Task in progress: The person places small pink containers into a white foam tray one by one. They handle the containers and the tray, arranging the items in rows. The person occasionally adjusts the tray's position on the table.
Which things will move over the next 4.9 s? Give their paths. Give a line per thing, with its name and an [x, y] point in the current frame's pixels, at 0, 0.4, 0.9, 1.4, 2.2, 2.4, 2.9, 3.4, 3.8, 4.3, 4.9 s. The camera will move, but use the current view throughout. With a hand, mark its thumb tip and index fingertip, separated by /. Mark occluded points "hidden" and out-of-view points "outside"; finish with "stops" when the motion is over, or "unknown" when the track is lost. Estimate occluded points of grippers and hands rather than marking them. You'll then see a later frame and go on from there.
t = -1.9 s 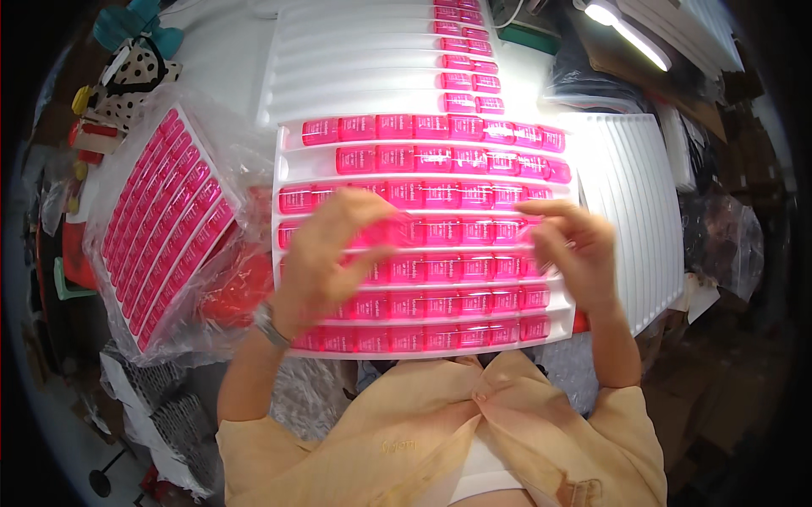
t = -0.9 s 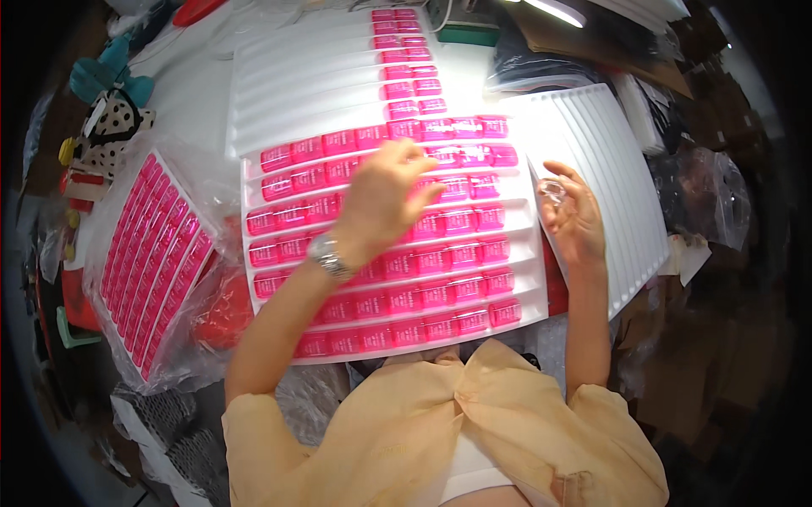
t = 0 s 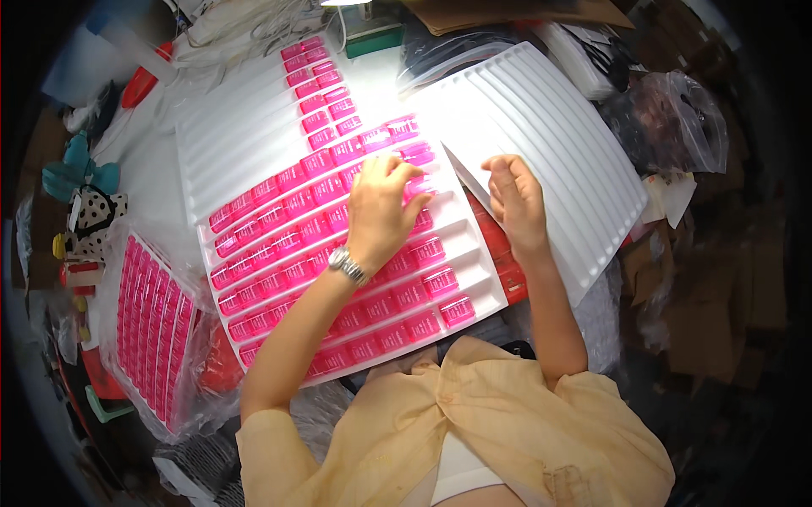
empty white ribbed tray: [539, 162] [539, 162] [539, 162] [554, 172] [570, 486] [555, 460] [598, 462] hidden hidden hidden hidden
small pink container: hidden hidden hidden [372, 218] [385, 208] [388, 205] [396, 199] [389, 199] [383, 199] [374, 200] [400, 193]
left hand: [428, 194]/[420, 167] [410, 236]/[411, 208] [428, 273]/[430, 238] [407, 221]/[416, 203] [389, 179]/[391, 158] [385, 179]/[387, 160] [419, 205]/[420, 195] [365, 226]/[355, 201] [375, 208]/[365, 184] [378, 220]/[359, 203] [390, 245]/[378, 221]
right hand: [484, 172]/[481, 178] [507, 178]/[457, 182] [450, 233]/[418, 212] [544, 272]/[554, 245] [538, 470]/[550, 466] [520, 444]/[530, 443] [646, 343]/[655, 330] [531, 179]/[537, 164] [523, 159]/[526, 150] [397, 189]/[402, 186] [453, 201]/[450, 196]

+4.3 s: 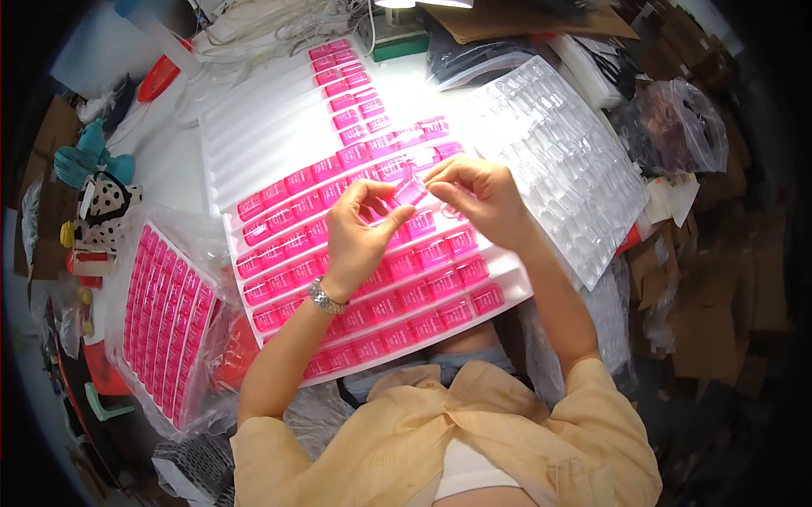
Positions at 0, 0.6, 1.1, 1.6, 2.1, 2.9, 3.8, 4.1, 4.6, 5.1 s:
small pink container: [409, 191] [435, 185] stops
small pink container: hidden [421, 220] [429, 222] [447, 213] stops
small pink container: hidden hidden hidden [379, 206] [387, 198] [408, 196] stops
small pink container: hidden hidden hidden [390, 235] [390, 235] [397, 230] [415, 224] stops
small pink container: hidden hidden hidden hidden hidden hidden hidden hidden [366, 247] [375, 226]
left hand: [415, 210]/[395, 193] [422, 236]/[411, 212] [436, 235]/[423, 210] [377, 221]/[370, 199] [391, 217]/[373, 198] [401, 250]/[391, 220] [404, 209]/[390, 194] [403, 207]/[392, 193] [377, 232]/[362, 203] [383, 243]/[372, 217]
right hand: [436, 179]/[439, 178] [486, 193]/[483, 188] [454, 159]/[451, 135] [498, 115]/[503, 107] [406, 181]/[417, 186] [457, 188]/[452, 190] [473, 106]/[492, 97] [469, 107]/[477, 95] [423, 185]/[415, 182] [411, 209]/[405, 193]

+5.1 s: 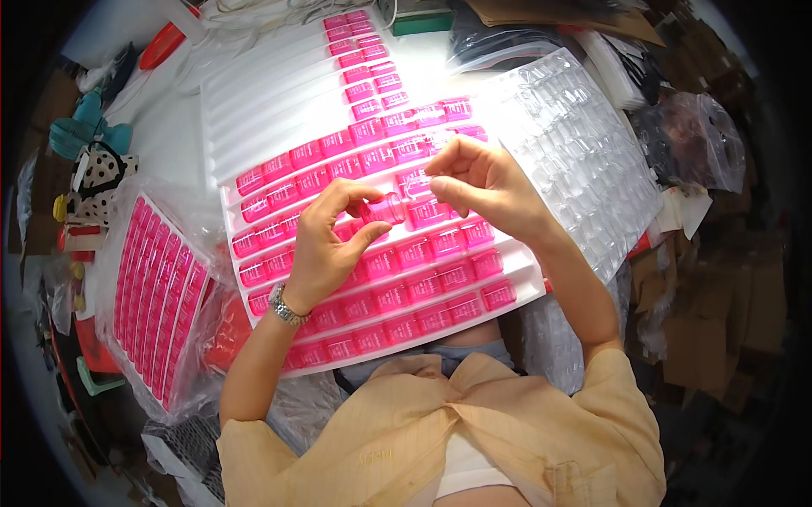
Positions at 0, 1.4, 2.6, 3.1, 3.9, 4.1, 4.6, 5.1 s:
small pink container: [384, 209] [394, 222] stops
small pink container: hidden hidden [326, 210] [324, 211] [342, 204] stops
small pink container: hidden hidden hidden hidden [297, 219] [299, 221] [308, 217] [317, 213]
left hand: [392, 229]/[383, 200] [389, 241]/[384, 213] [346, 259]/[341, 232] [329, 216]/[325, 188] [320, 223]/[312, 192] [297, 236]/[286, 206] [365, 288]/[366, 248] [315, 231]/[308, 204]
right hand: [427, 195]/[422, 176] [406, 198]/[411, 195] [445, 166]/[446, 133] [513, 77]/[516, 83] [497, 81]/[506, 71] [452, 88]/[446, 87] [378, 291]/[367, 225] [522, 212]/[521, 195]

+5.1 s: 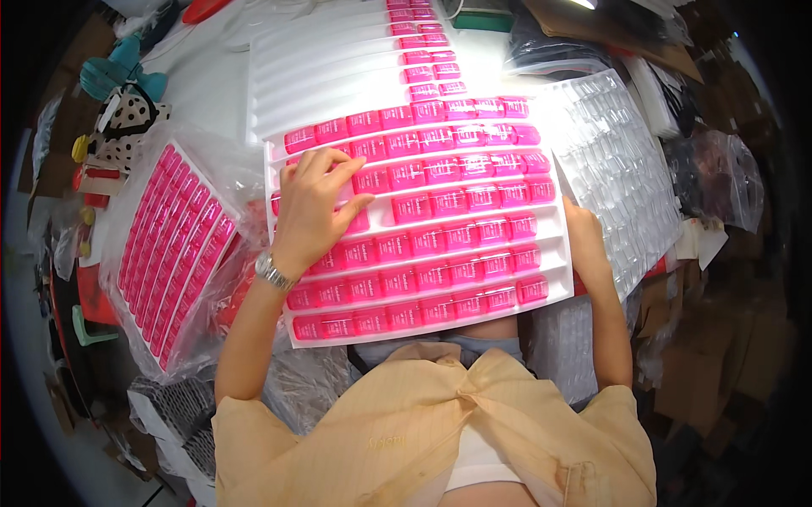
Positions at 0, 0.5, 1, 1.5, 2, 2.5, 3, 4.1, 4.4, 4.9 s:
small pink container: [354, 221] [426, 244] [375, 213] [375, 213] hidden hidden hidden hidden hidden hidden
small pink container: [318, 193] [318, 193] [316, 195] [314, 196] [339, 210] [335, 190] stops
small pink container: [322, 224] [322, 224] hidden hidden hidden [321, 228] [374, 252] [340, 222] stops
small pink container: [290, 233] [290, 233] [290, 233] [290, 233] [290, 233] [290, 233] [290, 233] [302, 238] [342, 254] [310, 229]
left hand: [363, 201]/[360, 172] [430, 263]/[424, 224] [365, 227]/[359, 191] [317, 202]/[314, 179] [335, 226]/[337, 199] [329, 223]/[325, 196] [370, 270]/[372, 236] [318, 253]/[306, 223] [343, 270]/[335, 238] [309, 244]/[307, 216]
right hand: [558, 217]/[558, 202] [455, 239]/[442, 220] [560, 145]/[573, 137] [450, 146]/[439, 148] [354, 226]/[339, 177] [418, 195]/[415, 181] [408, 225]/[398, 209] [426, 232]/[426, 208] [421, 220]/[422, 182] [593, 158]/[590, 143]

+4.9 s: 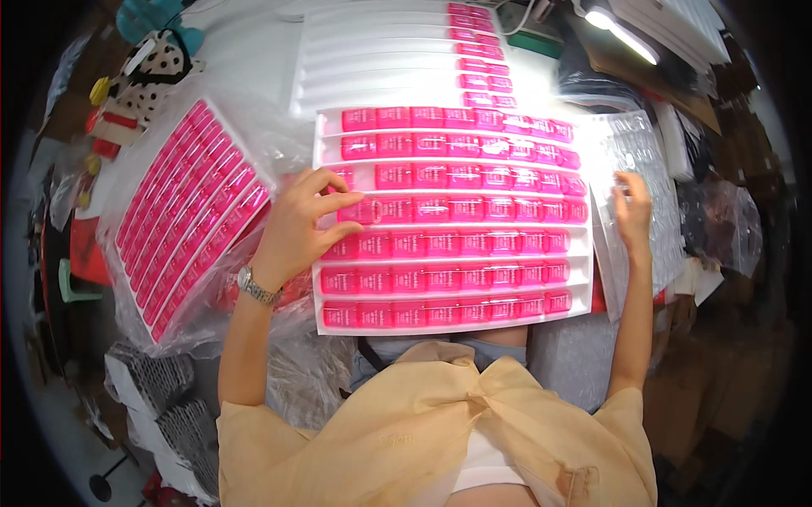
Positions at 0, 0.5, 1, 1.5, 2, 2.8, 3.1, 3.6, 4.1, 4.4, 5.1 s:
small pink container: [337, 179] [337, 178] [382, 198] [355, 177] stops
small pink container: [556, 242] [556, 242] [556, 242] [556, 242] [564, 241] [596, 244] stops
small pink container: hidden hidden hidden [529, 241] [527, 240] [522, 238] [535, 259] [530, 239] [553, 240] stops
small pink container: hidden hidden hidden [501, 241] hidden hidden hidden hidden [498, 240] [525, 240] [528, 240]
small pink container: hidden hidden hidden [472, 242] hidden hidden hidden hidden hidden hidden [496, 249]
left hand: [351, 226]/[355, 197] [337, 191]/[334, 163] [380, 210]/[367, 183] [345, 171]/[336, 163] [550, 248]/[551, 228] [525, 246]/[528, 221] [531, 271]/[537, 242] [526, 255]/[528, 233] [497, 256]/[502, 225] [524, 257]/[520, 232] [499, 264]/[497, 235]
right hand: [618, 189]/[617, 175] [605, 157]/[594, 141] [407, 203]/[394, 177] [625, 224]/[624, 207] [614, 233]/[608, 231] [607, 212]/[611, 207] [569, 259]/[571, 252] [596, 184]/[606, 171] [604, 212]/[602, 204] [556, 259]/[566, 235] [587, 229]/[593, 214]

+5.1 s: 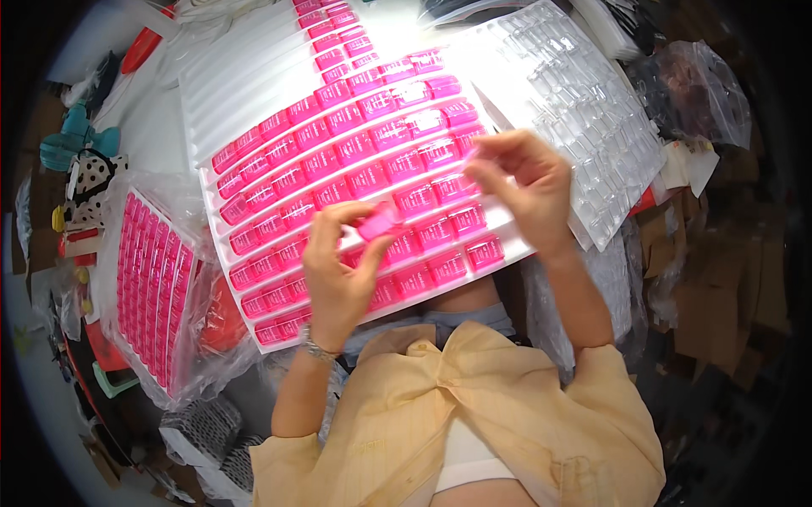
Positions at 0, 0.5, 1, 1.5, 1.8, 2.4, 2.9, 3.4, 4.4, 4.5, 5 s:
small pink container: [468, 219] [468, 219] [468, 219] [468, 219] [468, 219] [486, 211] [508, 211] stops
small pink container: [435, 232] [435, 232] [435, 232] [435, 232] [436, 232] [439, 232] [441, 231] [474, 214] [468, 220] stops
small pink container: [402, 246] [402, 246] [402, 246] [402, 246] hidden hidden hidden hidden [429, 261] [425, 246] [430, 231]
left hand: [392, 236]/[372, 209] [382, 229]/[372, 201] [367, 257]/[349, 222] [359, 233]/[345, 208] [455, 239]/[448, 206] [485, 231]/[476, 199] [444, 247]/[443, 218] [469, 232]/[470, 206] [436, 278]/[434, 246] [435, 258]/[430, 230] [382, 265]/[371, 236]
right hand: [476, 159]/[481, 139] [541, 117]/[556, 110] [443, 188]/[440, 187] [541, 131]/[547, 112] [541, 128]/[545, 113] [517, 205]/[523, 190] [524, 216]/[517, 211] [554, 101]/[551, 88] [470, 230]/[487, 193] [541, 166]/[555, 146] [567, 147]/[572, 128]

